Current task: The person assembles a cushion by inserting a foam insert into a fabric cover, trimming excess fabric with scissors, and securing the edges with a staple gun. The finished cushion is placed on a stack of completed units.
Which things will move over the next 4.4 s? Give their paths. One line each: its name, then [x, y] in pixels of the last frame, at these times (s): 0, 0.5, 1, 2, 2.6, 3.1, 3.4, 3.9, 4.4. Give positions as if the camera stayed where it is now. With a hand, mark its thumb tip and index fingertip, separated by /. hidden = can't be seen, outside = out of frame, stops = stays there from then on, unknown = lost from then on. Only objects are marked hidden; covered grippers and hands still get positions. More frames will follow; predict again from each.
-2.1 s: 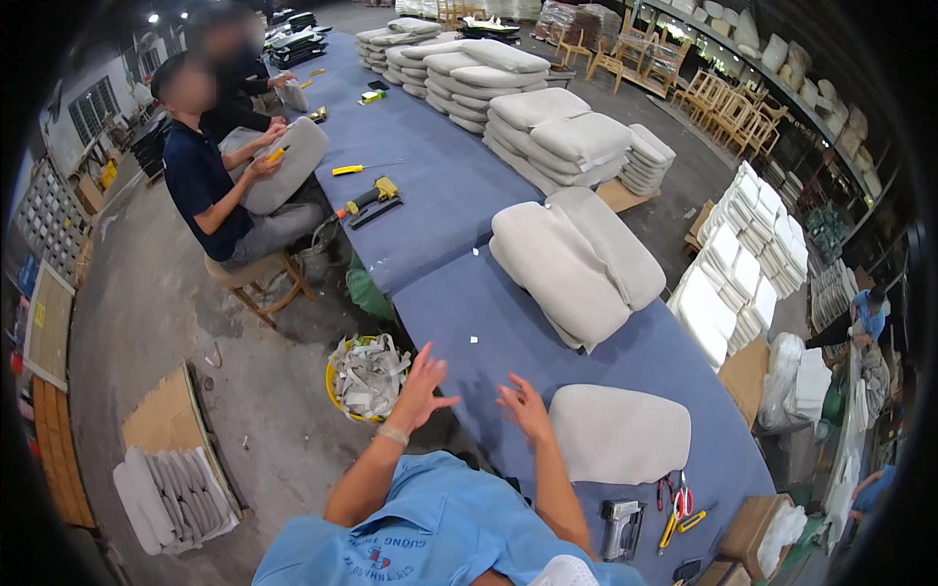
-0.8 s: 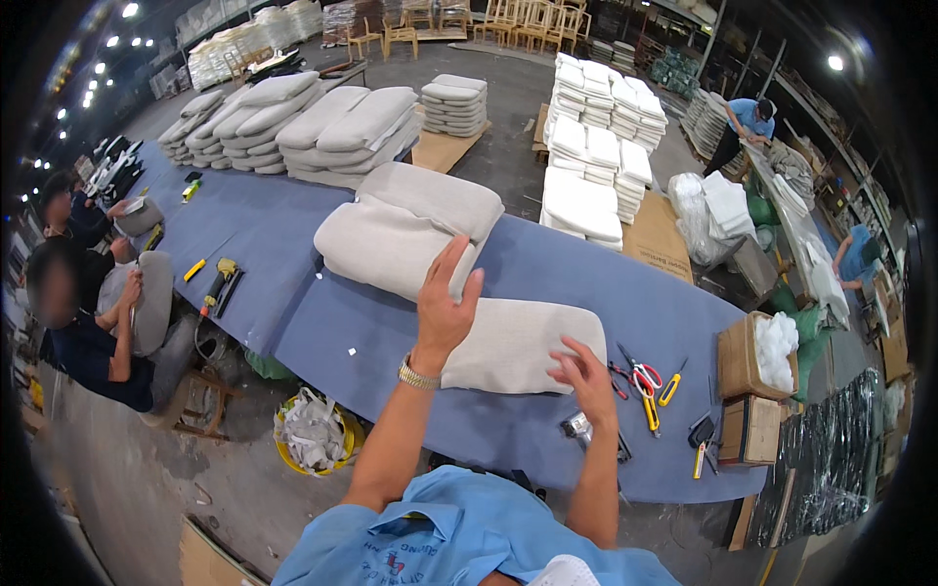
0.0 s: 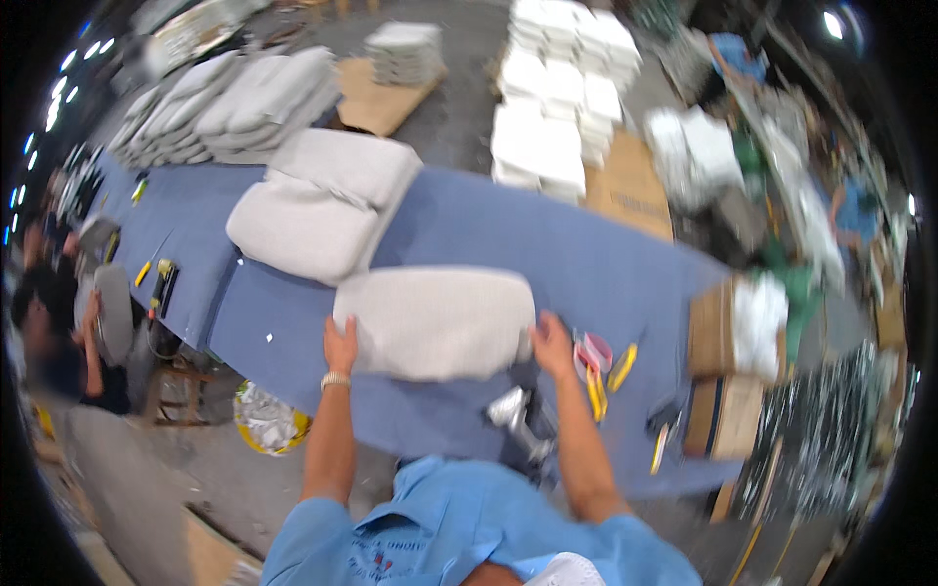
grey fabric-covered cushion: [435, 322] [460, 329] [369, 398] [391, 359] [385, 312] [384, 308] [400, 399] [386, 388] [348, 358]
left hand: [352, 317]/[329, 314] [389, 380]/[404, 389] [359, 409]/[345, 367] [340, 314]/[331, 273] [353, 340]/[362, 352] [407, 401]/[383, 378] [355, 431]/[340, 382] [401, 353]/[362, 278] [296, 290]/[298, 292]
right hand: [529, 330]/[542, 314] [523, 276]/[514, 246] [325, 293]/[325, 282] [417, 376]/[424, 327] [420, 339]/[434, 355] [423, 345]/[438, 360] [431, 418]/[445, 432] [368, 314]/[367, 280] [532, 429]/[543, 410]

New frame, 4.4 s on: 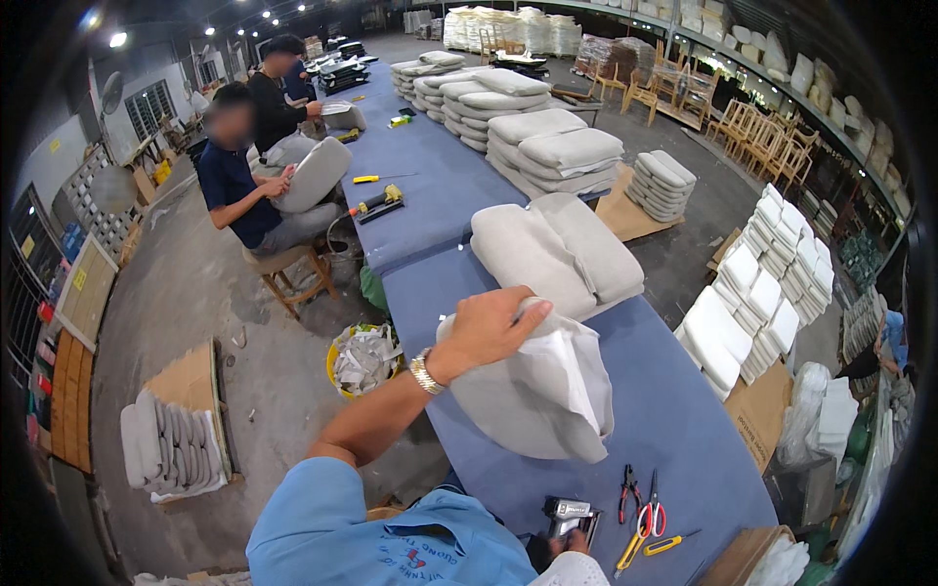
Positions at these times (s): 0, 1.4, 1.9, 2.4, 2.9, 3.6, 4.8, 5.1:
grey fabric-covered cushion: [531, 381] [561, 395] [539, 446] [534, 439] [533, 441] [536, 434] [536, 426] [530, 444]
left hand: [547, 308]/[532, 310] [534, 393]/[540, 376] [563, 418]/[553, 391] [539, 398]/[540, 399] [551, 383]/[557, 366] [593, 345]/[598, 360] [589, 372]/[596, 372] [592, 381]/[600, 383]
right hand: [556, 541]/[576, 533] [566, 430]/[563, 430] [569, 418]/[572, 435] [590, 398]/[583, 407] [599, 375]/[599, 387] [593, 375]/[586, 396] [598, 372]/[590, 384] [585, 382]/[585, 399]

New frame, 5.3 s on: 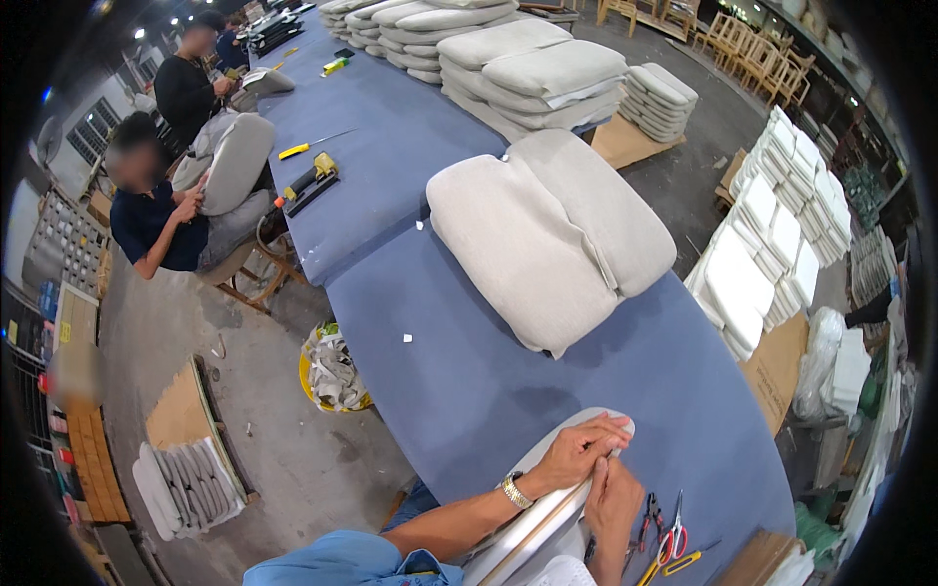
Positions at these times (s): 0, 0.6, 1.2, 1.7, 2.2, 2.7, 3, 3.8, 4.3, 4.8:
grey fabric-covered cushion: [547, 516] [535, 504] [525, 508] [553, 511] [556, 509] [555, 510] [551, 510] [537, 510] [542, 509] [534, 501]
red and black pliers: [651, 519] [651, 519] [651, 519] [667, 495] [616, 465] [605, 472] [610, 470] [602, 468] [616, 465] [621, 510]
left hand: [615, 442]/[622, 448] [575, 412]/[592, 415] [583, 406]/[595, 408] [605, 425]/[606, 423] [604, 427]/[599, 429] [605, 428]/[599, 431] [606, 430]/[600, 433] [627, 405]/[634, 412] [631, 422]/[641, 411] [610, 419]/[624, 396]
right hand: [599, 458]/[602, 476] [611, 500]/[610, 500] [650, 531]/[670, 519] [661, 497]/[667, 488] [618, 484]/[605, 464] [612, 480]/[598, 468] [609, 482]/[604, 476] [592, 494]/[597, 480] [607, 490]/[613, 469] [631, 509]/[648, 496]

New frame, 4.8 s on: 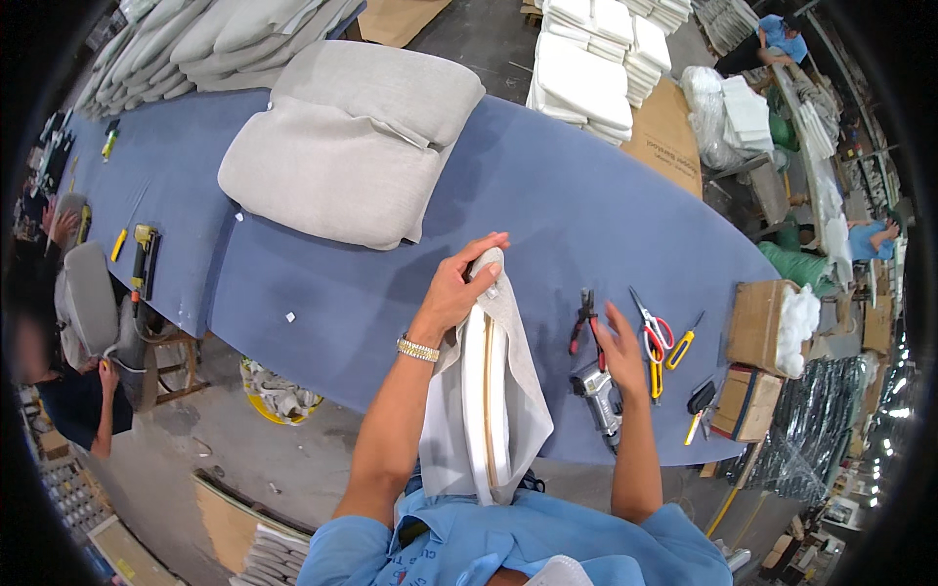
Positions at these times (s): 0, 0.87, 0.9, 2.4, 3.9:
grey fabric-covered cushion: [487, 384] [493, 386] [494, 386] [505, 369] [418, 448]
silver pneumatic staple gun: [598, 398] [580, 312] [575, 309] [570, 279] [598, 401]
left hand: [502, 268]/[505, 237] [497, 288]/[509, 243] [497, 289]/[510, 243] [515, 226]/[530, 263] [334, 406]/[320, 342]
right hand: [595, 333]/[605, 311] [571, 341]/[562, 282] [566, 339]/[558, 277] [567, 306]/[530, 248] [430, 445]/[435, 383]

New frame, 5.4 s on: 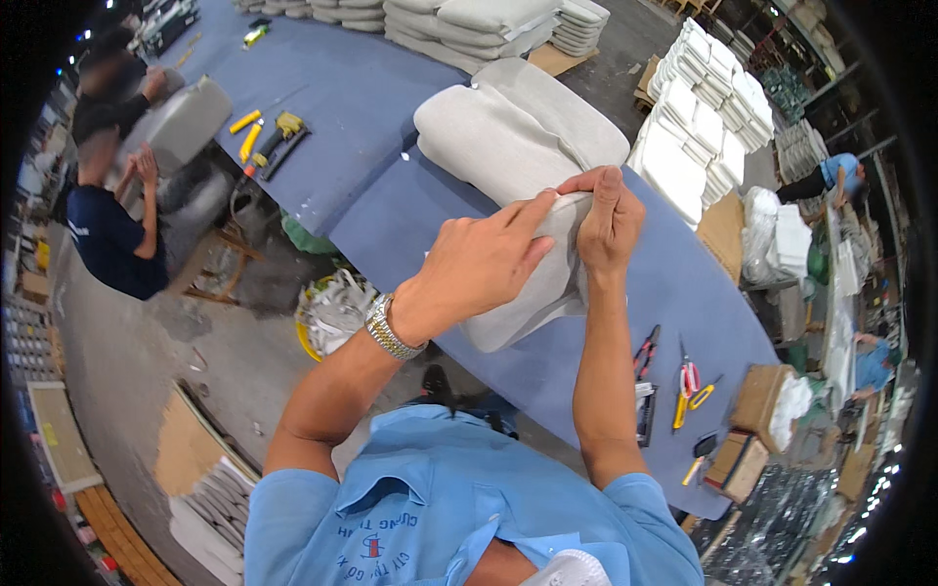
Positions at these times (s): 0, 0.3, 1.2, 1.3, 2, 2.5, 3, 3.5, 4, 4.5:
grey fabric-covered cushion: [535, 278] [463, 298] [451, 371] [452, 379] [488, 369] [465, 353] [449, 350] [432, 359] [547, 316] [514, 315]
left hand: [545, 246]/[540, 197] [428, 282]/[425, 232] [397, 392]/[394, 339] [399, 409]/[402, 351] [475, 371]/[476, 313] [440, 340]/[443, 302] [404, 337]/[398, 310] [367, 378]/[367, 348] [426, 441]/[428, 375] [523, 394]/[512, 375]
right hand: [612, 164]/[568, 189] [550, 196]/[496, 179] [537, 325]/[548, 300] [536, 343]/[545, 314] [508, 355]/[496, 331] [474, 322]/[462, 310] [461, 321]/[451, 315] [531, 376]/[513, 374] [598, 321]/[581, 304] [538, 256]/[548, 229]

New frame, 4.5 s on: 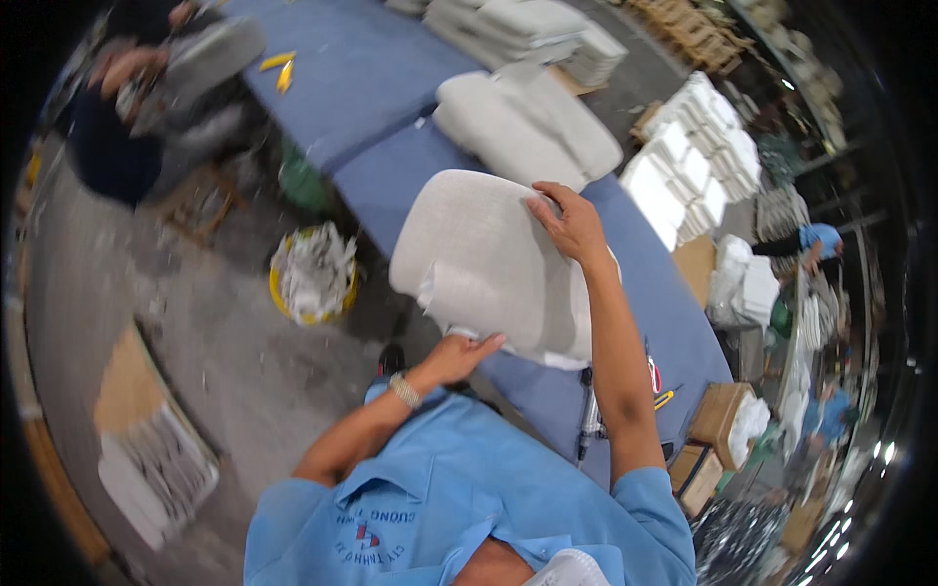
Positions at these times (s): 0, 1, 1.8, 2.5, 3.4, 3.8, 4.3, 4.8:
grey fabric-covered cushion: [498, 267] [509, 310] [560, 298] [609, 276] [628, 263] [623, 269] [619, 267] [628, 300]
left hand: [495, 350]/[484, 335] [427, 291]/[412, 283] [463, 291]/[464, 289] [601, 243]/[582, 220] [757, 443]/[768, 397] [748, 520]/[752, 499] [747, 557]/[749, 523] [693, 301]/[691, 274]
right hand: [532, 209]/[543, 192] [605, 312]/[602, 308] [529, 342]/[538, 331] [613, 300]/[610, 316] [662, 297]/[649, 312] [660, 291]/[648, 307] [661, 297]/[647, 312] [657, 314]/[645, 326]

